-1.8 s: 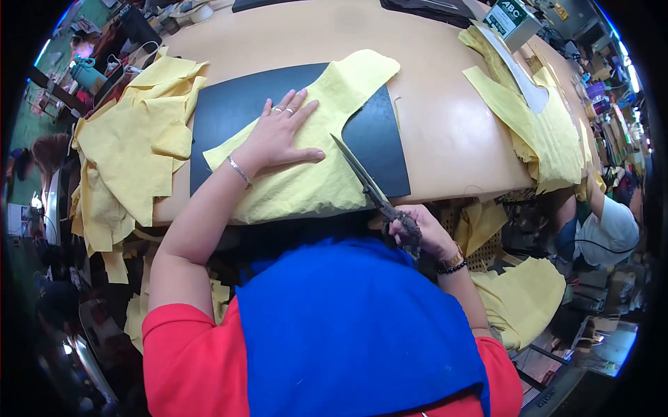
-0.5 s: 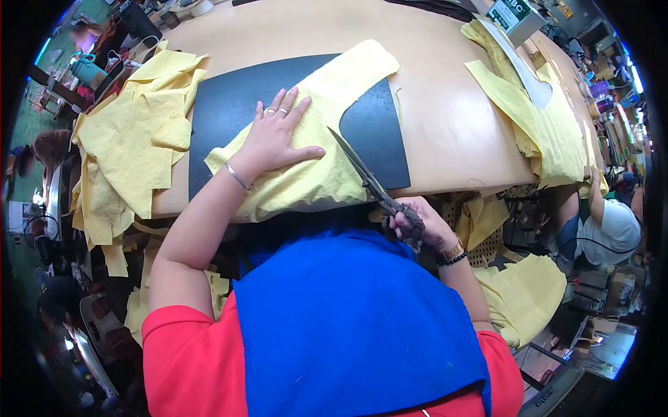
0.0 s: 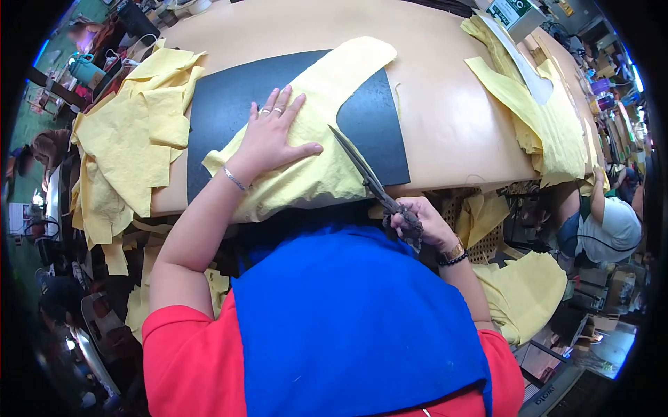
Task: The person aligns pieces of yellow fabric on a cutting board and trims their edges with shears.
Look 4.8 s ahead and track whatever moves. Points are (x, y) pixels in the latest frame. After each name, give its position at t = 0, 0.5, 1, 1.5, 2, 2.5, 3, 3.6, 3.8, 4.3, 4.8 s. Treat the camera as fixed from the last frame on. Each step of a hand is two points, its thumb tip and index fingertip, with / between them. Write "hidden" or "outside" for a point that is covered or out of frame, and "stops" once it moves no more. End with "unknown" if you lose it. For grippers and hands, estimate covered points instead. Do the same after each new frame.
U-shaped yellow fabric piece: hidden (304, 150) (308, 150) (305, 151) (311, 158) (316, 161) (317, 158) (319, 154) (320, 152) hidden hidden

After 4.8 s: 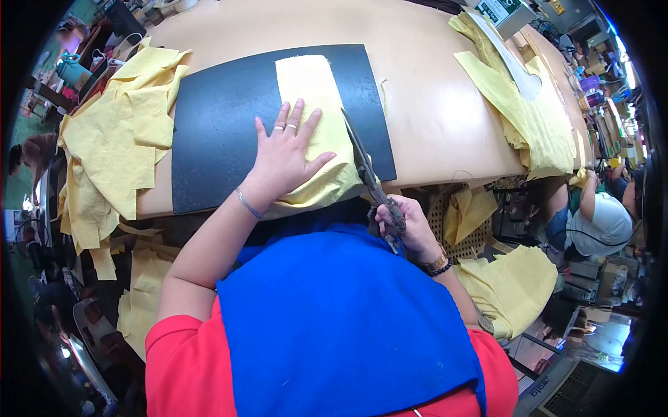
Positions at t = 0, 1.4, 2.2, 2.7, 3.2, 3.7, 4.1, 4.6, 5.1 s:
large metal shears: (375, 187) (375, 181) (375, 178) (374, 173) (397, 199) (395, 191) (399, 194) (398, 190) (394, 188)
U-shaped yellow fabric piece: hidden (327, 156) (328, 158) (331, 154) (318, 159) (316, 163) (315, 166) stops
right hand: (377, 210)/(375, 215) (377, 204)/(371, 208) (377, 198)/(370, 204) (378, 190)/(371, 199) (422, 218)/(415, 232) (411, 222)/(417, 223) (414, 224)/(422, 228) (414, 222)/(422, 225) (411, 219)/(421, 222)

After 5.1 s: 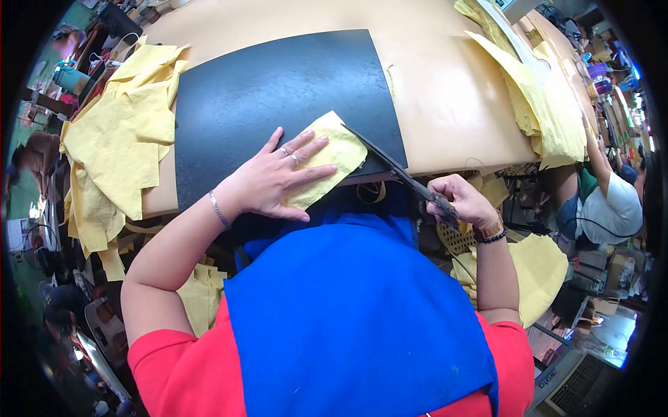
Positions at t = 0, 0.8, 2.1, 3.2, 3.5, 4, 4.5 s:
large metal shears: (406, 177) (404, 175) (409, 178) (401, 166) (397, 161) (392, 153) (479, 91)
U-shaped yellow fabric piece: (325, 160) hidden hidden hidden hidden (321, 158) (284, 128)
right hand: (424, 209)/(433, 212) (420, 206)/(431, 209) (428, 207)/(435, 210) (416, 194)/(426, 198) (413, 189)/(422, 192) (408, 178)/(418, 180) (457, 113)/(459, 112)

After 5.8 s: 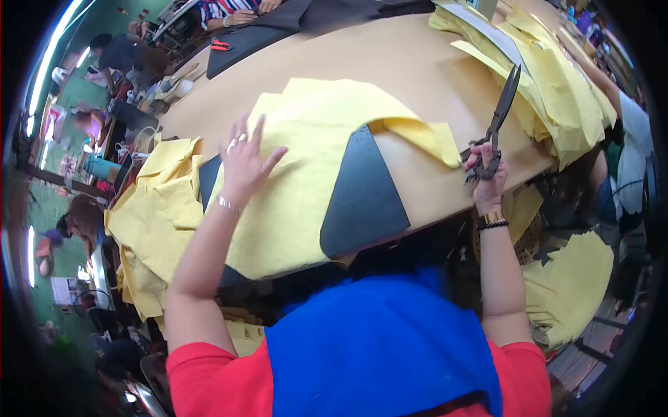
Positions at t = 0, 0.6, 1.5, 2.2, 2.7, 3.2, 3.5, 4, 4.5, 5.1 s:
large metal shears: (495, 125) (487, 132) (455, 265) (437, 266) (445, 268) (433, 259) (438, 260) (434, 253) (426, 246) (422, 241)
U-shaped yellow fabric piece: (303, 162) (265, 167) (275, 177) (274, 177) (273, 177) (269, 176) (266, 178) (266, 179) (263, 180) hidden
left hand: (286, 157)/(267, 125) (203, 205)/(199, 174) (337, 238)/(371, 215) unknown
right hand: (484, 144)/(474, 149) (481, 142)/(469, 150) (479, 303)/(466, 301) (450, 305)/(454, 299) (458, 307)/(463, 305) (447, 296)/(455, 296) (452, 297)/(460, 296) (448, 289)/(457, 289) (439, 280)/(448, 281) (437, 275)/(444, 275)

